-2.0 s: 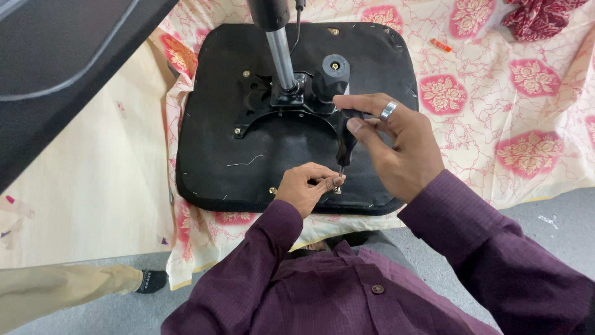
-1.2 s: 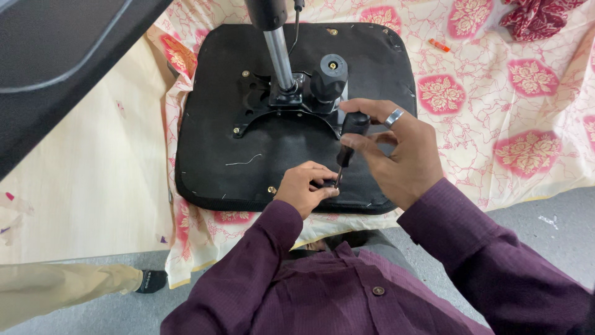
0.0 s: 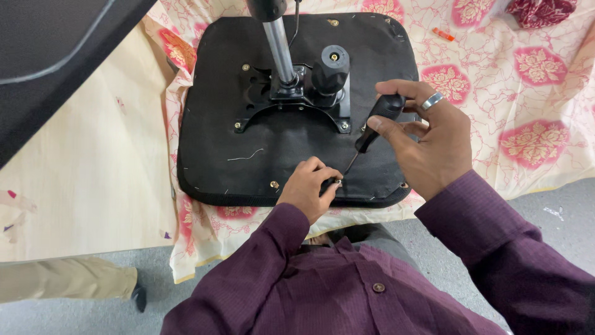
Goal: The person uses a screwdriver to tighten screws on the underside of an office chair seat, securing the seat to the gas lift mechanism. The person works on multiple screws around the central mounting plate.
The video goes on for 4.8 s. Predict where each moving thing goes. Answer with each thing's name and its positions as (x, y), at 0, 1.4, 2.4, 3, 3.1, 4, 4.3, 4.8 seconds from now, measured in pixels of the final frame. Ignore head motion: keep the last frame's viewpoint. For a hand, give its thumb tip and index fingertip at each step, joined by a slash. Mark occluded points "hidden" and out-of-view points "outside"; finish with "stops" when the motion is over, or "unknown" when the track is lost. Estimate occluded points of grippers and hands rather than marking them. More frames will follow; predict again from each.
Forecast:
black-handled screwdriver: (373, 130) (369, 134) (376, 133) (379, 123) (379, 124) (371, 135) (370, 137) (375, 145)
left hand: (338, 187)/(340, 177) (342, 186)/(331, 183) (339, 191)/(334, 186) (342, 196)/(338, 188) (343, 196)/(337, 189) (341, 197)/(337, 189) (343, 196)/(335, 190) (339, 192)/(335, 184)
right hand: (374, 124)/(381, 91) (368, 127)/(379, 94) (375, 128)/(386, 94) (382, 116)/(391, 85) (382, 120)/(388, 89) (367, 136)/(375, 102) (363, 137)/(373, 99) (370, 146)/(382, 110)

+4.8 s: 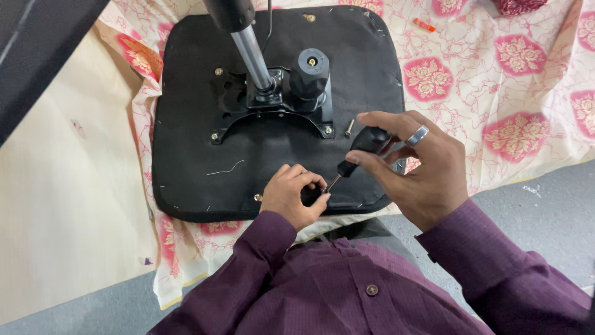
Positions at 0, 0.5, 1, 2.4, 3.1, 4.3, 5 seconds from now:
black-handled screwdriver: (357, 155) (343, 157) (339, 152) (331, 157) (333, 153) (331, 160) (335, 152)
right hand: (352, 156)/(362, 119) (337, 158)/(342, 123) (341, 151)/(337, 107) (324, 154)/(322, 124) (332, 150)/(332, 118) (321, 160)/(319, 135) (340, 143)/(327, 116)

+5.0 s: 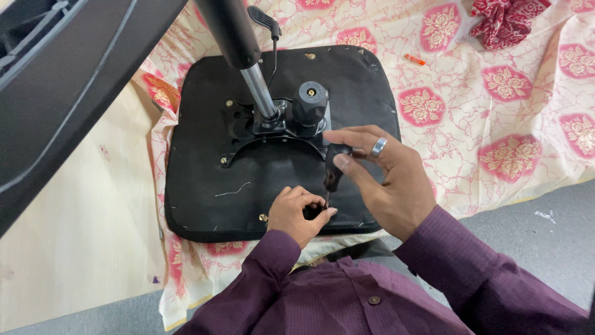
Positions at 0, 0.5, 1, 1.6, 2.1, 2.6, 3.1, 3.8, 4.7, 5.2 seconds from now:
right hand: (338, 162)/(326, 138) (337, 168)/(327, 139) (332, 181)/(324, 153) (333, 179)/(332, 148) (333, 170)/(333, 148) (343, 160)/(338, 139) (331, 155)/(330, 138) (323, 167)/(320, 141) (328, 162)/(322, 139) (324, 180)/(316, 159)

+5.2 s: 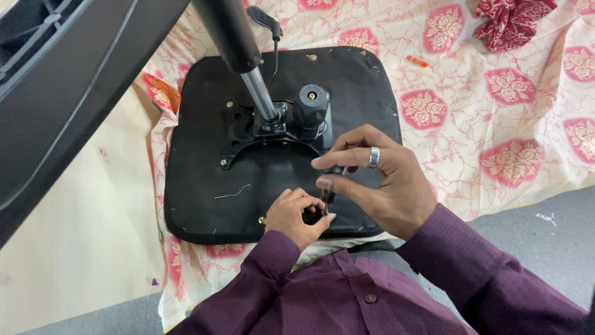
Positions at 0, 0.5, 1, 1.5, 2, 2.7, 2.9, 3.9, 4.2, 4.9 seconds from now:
black-handled screwdriver: (330, 182) (331, 183) (363, 171) (355, 177) (346, 178) (348, 171) (345, 172) (325, 183) (330, 182) (320, 186)
right hand: (324, 186)/(316, 164) (330, 192)/(320, 161) (370, 172)/(373, 136) (357, 181)/(364, 146) (352, 179)/(352, 144) (351, 166)/(355, 133) (347, 167)/(348, 133) (321, 185)/(316, 155) (327, 179)/(325, 145) (313, 186)/(310, 158)

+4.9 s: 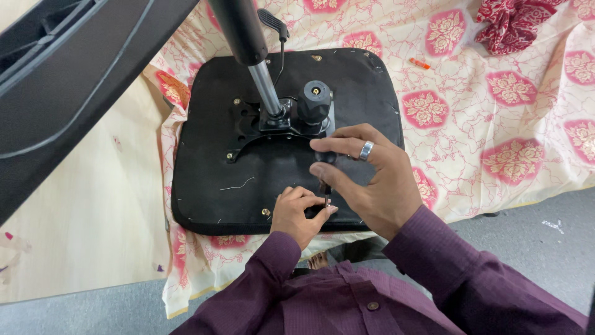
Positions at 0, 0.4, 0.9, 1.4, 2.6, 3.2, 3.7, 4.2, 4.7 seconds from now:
right hand: (318, 172)/(316, 145) (329, 165)/(319, 135) (318, 175)/(317, 151) (326, 169)/(318, 144) (325, 168)/(322, 142) (332, 160)/(327, 135) (329, 163)/(319, 138) (324, 167)/(319, 143) (332, 160)/(319, 137)

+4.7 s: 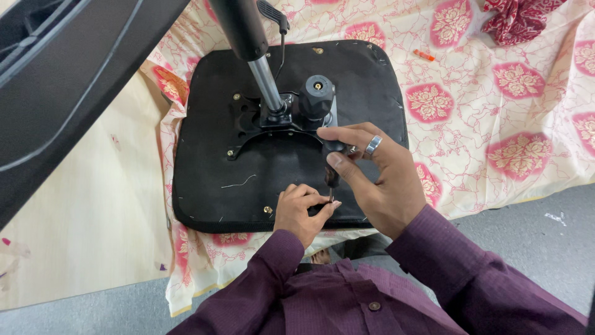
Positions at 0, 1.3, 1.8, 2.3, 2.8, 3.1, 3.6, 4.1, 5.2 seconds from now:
right hand: (335, 159)/(322, 135) (318, 168)/(319, 143) (321, 168)/(320, 138) (322, 169)/(325, 142) (317, 170)/(318, 144) (318, 174)/(316, 150) (313, 177)/(314, 148) (317, 166)/(319, 138) (325, 165)/(315, 133)

